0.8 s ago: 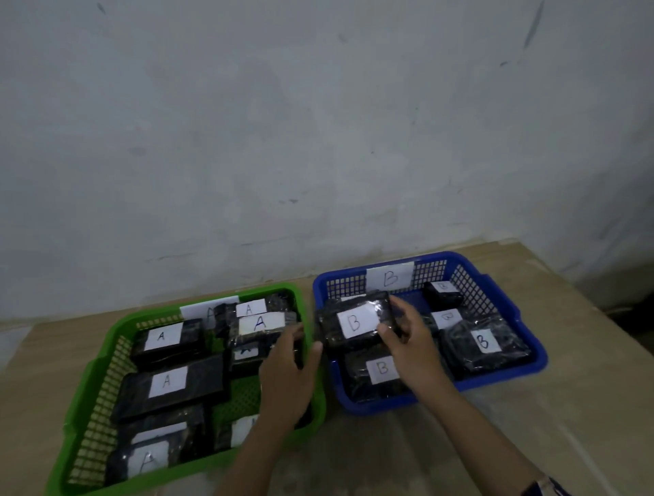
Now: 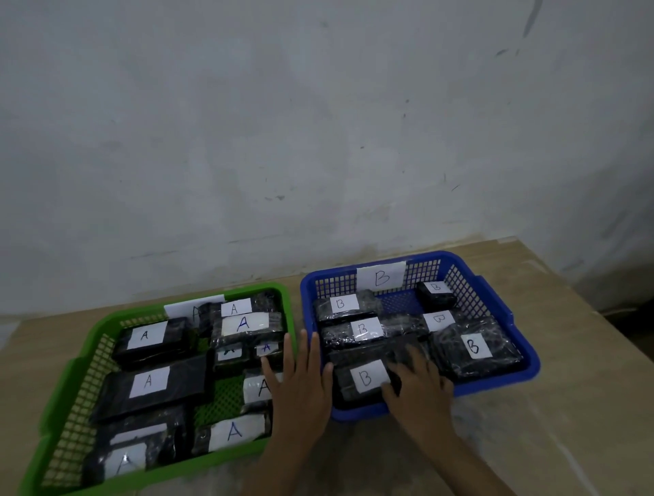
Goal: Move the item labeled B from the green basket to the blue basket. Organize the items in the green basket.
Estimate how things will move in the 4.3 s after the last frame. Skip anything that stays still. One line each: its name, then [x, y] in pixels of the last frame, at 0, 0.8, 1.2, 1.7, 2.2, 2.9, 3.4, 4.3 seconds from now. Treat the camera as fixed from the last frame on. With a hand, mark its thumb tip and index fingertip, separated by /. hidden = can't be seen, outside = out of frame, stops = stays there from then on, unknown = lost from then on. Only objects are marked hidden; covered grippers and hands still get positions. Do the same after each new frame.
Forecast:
black wrapped package with wide white label and blue A: [246, 326] [246, 326] [242, 325] [178, 381] [135, 409] [129, 450] [124, 413] [124, 423]
left hand: [324, 354]/[312, 337] [134, 391]/[135, 371] [134, 398]/[136, 375] [144, 378]/[149, 354] [115, 399]/[112, 397] [127, 439]/[135, 414] [102, 403]/[101, 387] [103, 445]/[97, 435]
right hand: [382, 376]/[385, 357] [208, 365]/[217, 342] [253, 338]/[255, 303] [193, 393]/[184, 369] [143, 403]/[158, 378] [136, 446]/[148, 413] [143, 407]/[153, 384] [159, 408]/[163, 375]

